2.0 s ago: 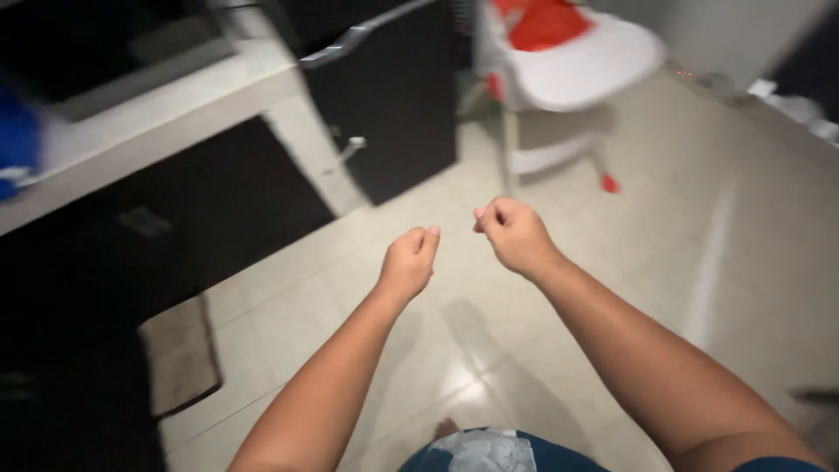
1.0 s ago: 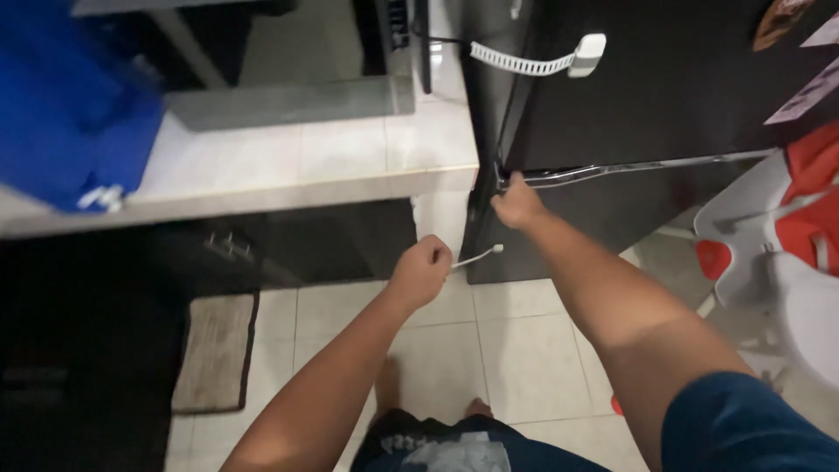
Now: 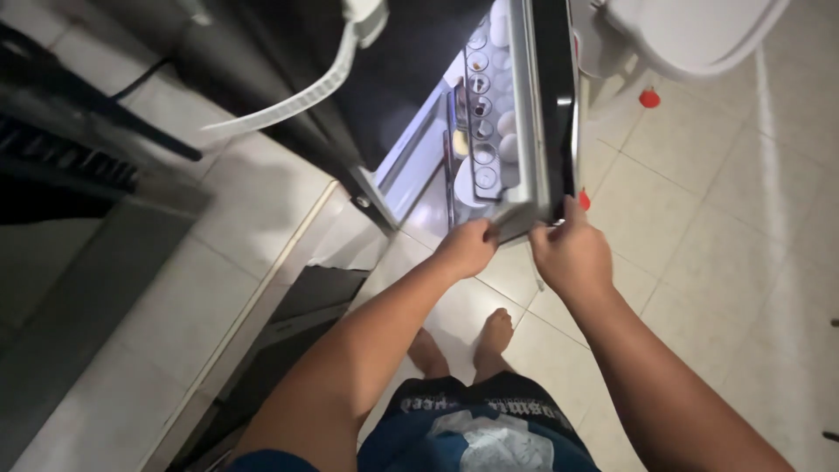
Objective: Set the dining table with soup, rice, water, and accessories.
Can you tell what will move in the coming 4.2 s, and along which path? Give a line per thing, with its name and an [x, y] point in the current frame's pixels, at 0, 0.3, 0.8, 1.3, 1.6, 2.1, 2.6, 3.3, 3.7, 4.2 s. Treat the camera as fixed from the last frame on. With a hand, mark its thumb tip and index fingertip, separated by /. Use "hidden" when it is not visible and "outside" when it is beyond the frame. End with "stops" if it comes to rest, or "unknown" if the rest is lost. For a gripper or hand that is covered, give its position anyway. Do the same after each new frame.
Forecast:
black lower refrigerator door: [531, 118] [587, 112] [605, 109] [593, 112] [592, 113] [586, 96] [556, 104] [480, 74] [446, 122] [446, 122]
water pitcher with white lid: [468, 187] [468, 187] [534, 179] [532, 180] [547, 176] [526, 188] [462, 213] [437, 311] [647, 383] outside
left hand: [496, 234]/[494, 232] [512, 228]/[506, 228] [544, 214]/[529, 211] [544, 201]/[534, 198] [548, 206]/[539, 193] [502, 226]/[501, 216] [431, 257]/[425, 265] [392, 326]/[391, 320] [559, 363]/[548, 358] outside
right hand: [536, 227]/[557, 210] [613, 223]/[643, 194] [574, 208]/[570, 195] [604, 183]/[612, 177] [607, 180]/[613, 175] [646, 160]/[647, 156] [617, 162]/[621, 161] [557, 218]/[545, 204] [724, 331]/[708, 312] outside

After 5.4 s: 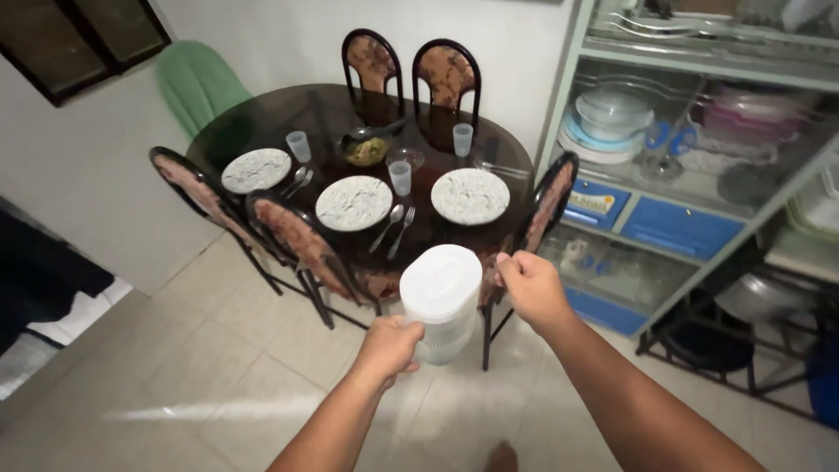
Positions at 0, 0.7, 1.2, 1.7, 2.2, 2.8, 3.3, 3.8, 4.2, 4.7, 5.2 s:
water pitcher with white lid: [440, 302] [442, 127] [431, 77] [443, 89] [454, 87] [451, 56] hidden hidden hidden hidden hidden
left hand: [422, 328]/[426, 334] [429, 154]/[431, 158] [424, 98]/[423, 107] [437, 104]/[437, 111] [442, 109]/[431, 104] [521, 93]/[523, 93] [683, 182]/[657, 190] outside unknown
right hand: [501, 258]/[505, 280] [482, 134]/[480, 128] [466, 110]/[468, 107] [470, 113]/[472, 111] [468, 109]/[467, 106] [540, 105]/[542, 105] [701, 222]/[691, 232] outside unknown

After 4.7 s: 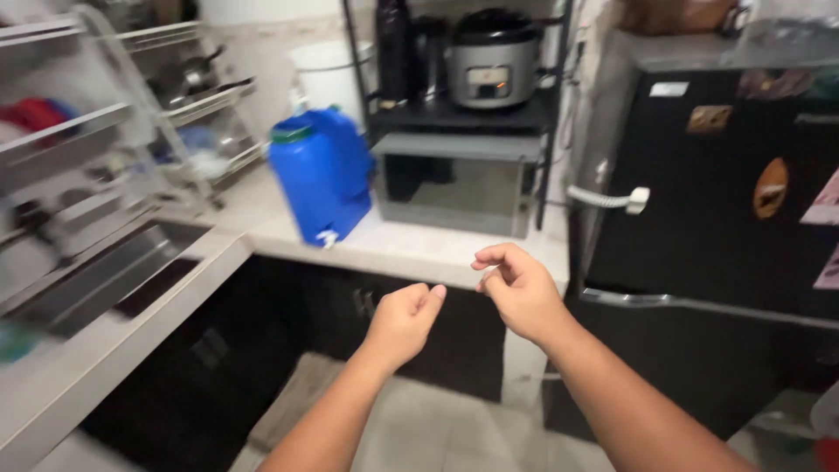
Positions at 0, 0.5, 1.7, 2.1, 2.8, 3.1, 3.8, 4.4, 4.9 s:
silver rice cooker with black lid: [494, 60] [494, 60] [494, 60] [494, 60] [480, 61] [469, 61] [457, 57] stops
black power cord: hidden hidden [570, 79] [568, 81] [534, 68] [546, 83] [538, 99] [504, 117] [542, 183]
left hand: [440, 290]/[420, 318] [497, 166]/[502, 163] [531, 36]/[523, 7] [533, 40]/[525, 9] [476, 43]/[475, 20] [456, 38]/[453, 24] [490, 91]/[492, 79] [490, 95]/[493, 83] [490, 111]/[493, 102]
right hand: [490, 273]/[479, 258] [534, 137]/[532, 129] [581, 61]/[580, 68] [586, 65]/[584, 70] [541, 74]/[540, 81] [510, 104]/[512, 100] [497, 113]/[502, 115] [503, 119]/[515, 116] [543, 193]/[553, 190]

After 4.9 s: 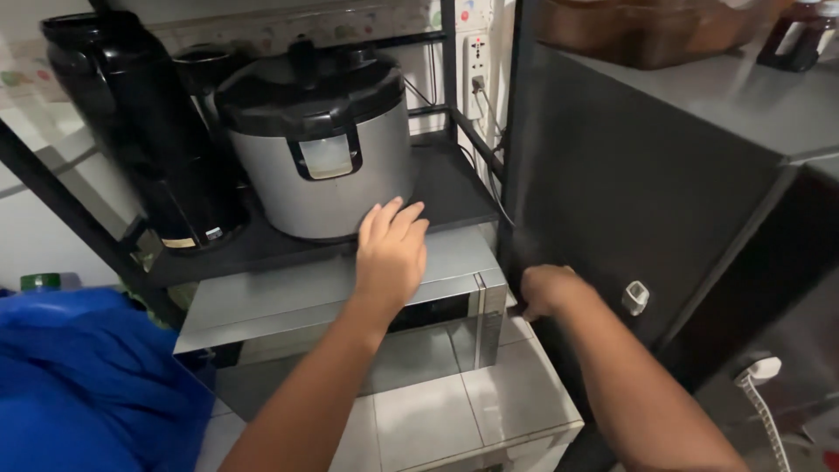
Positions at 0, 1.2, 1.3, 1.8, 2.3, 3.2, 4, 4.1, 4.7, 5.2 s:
silver rice cooker with black lid: [319, 144] [319, 144] [324, 145] [396, 195] outside hidden hidden hidden hidden hidden
left hand: [422, 239]/[425, 223] [238, 147]/[277, 151] [240, 149]/[283, 151] [297, 192]/[346, 184] [452, 459]/[528, 440] unknown
right hand: [523, 322]/[531, 308] [393, 112]/[362, 131] [399, 110]/[366, 132] [513, 157]/[466, 165] outside unknown

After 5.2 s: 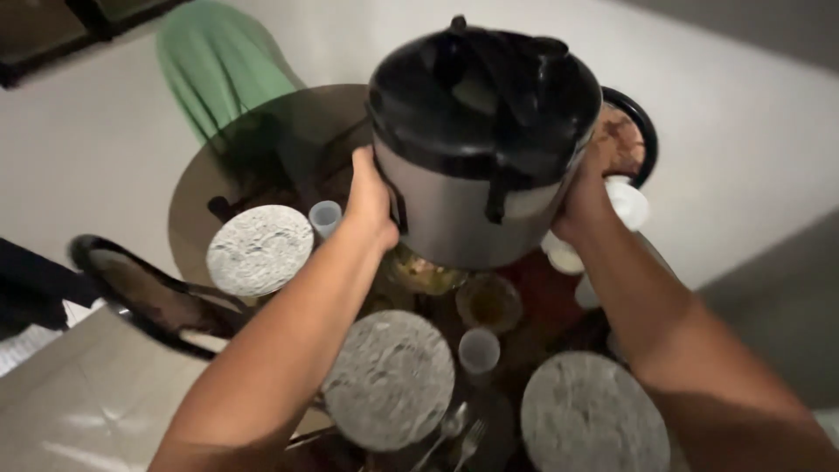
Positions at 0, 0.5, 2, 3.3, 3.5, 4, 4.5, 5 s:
silver rice cooker with black lid: [480, 144] [513, 104] [510, 157] [507, 161] stops
left hand: [373, 141]/[420, 144] [435, 104]/[454, 109] [451, 164]/[465, 170] [472, 188]/[477, 196] [463, 190]/[468, 196] [454, 172]/[451, 171] [494, 204]/[490, 207] outside
right hand: [582, 127]/[532, 123] [563, 74]/[535, 81] [531, 92]/[544, 101] [600, 49]/[582, 70] [553, 86]/[551, 79] [502, 132]/[499, 110] [548, 224]/[557, 200] outside

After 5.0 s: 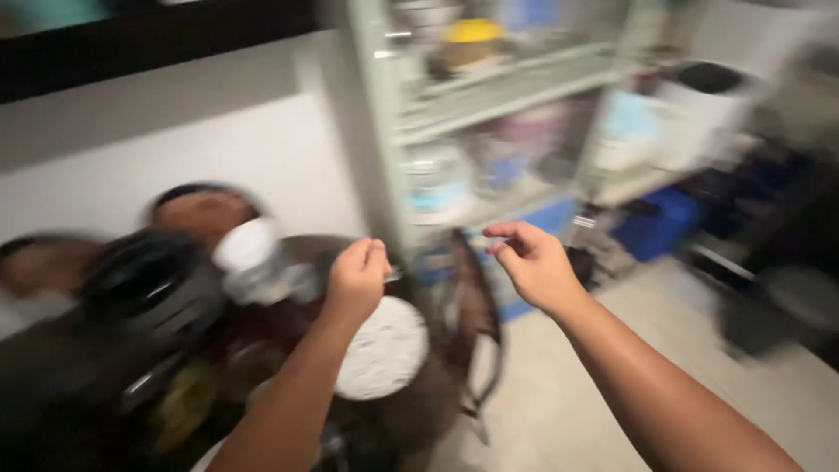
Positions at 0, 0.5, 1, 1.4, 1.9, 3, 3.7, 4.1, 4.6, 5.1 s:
left hand: [379, 244]/[381, 266] outside outside outside outside outside outside outside outside outside
right hand: [497, 247]/[490, 233] outside outside outside outside outside outside outside outside outside

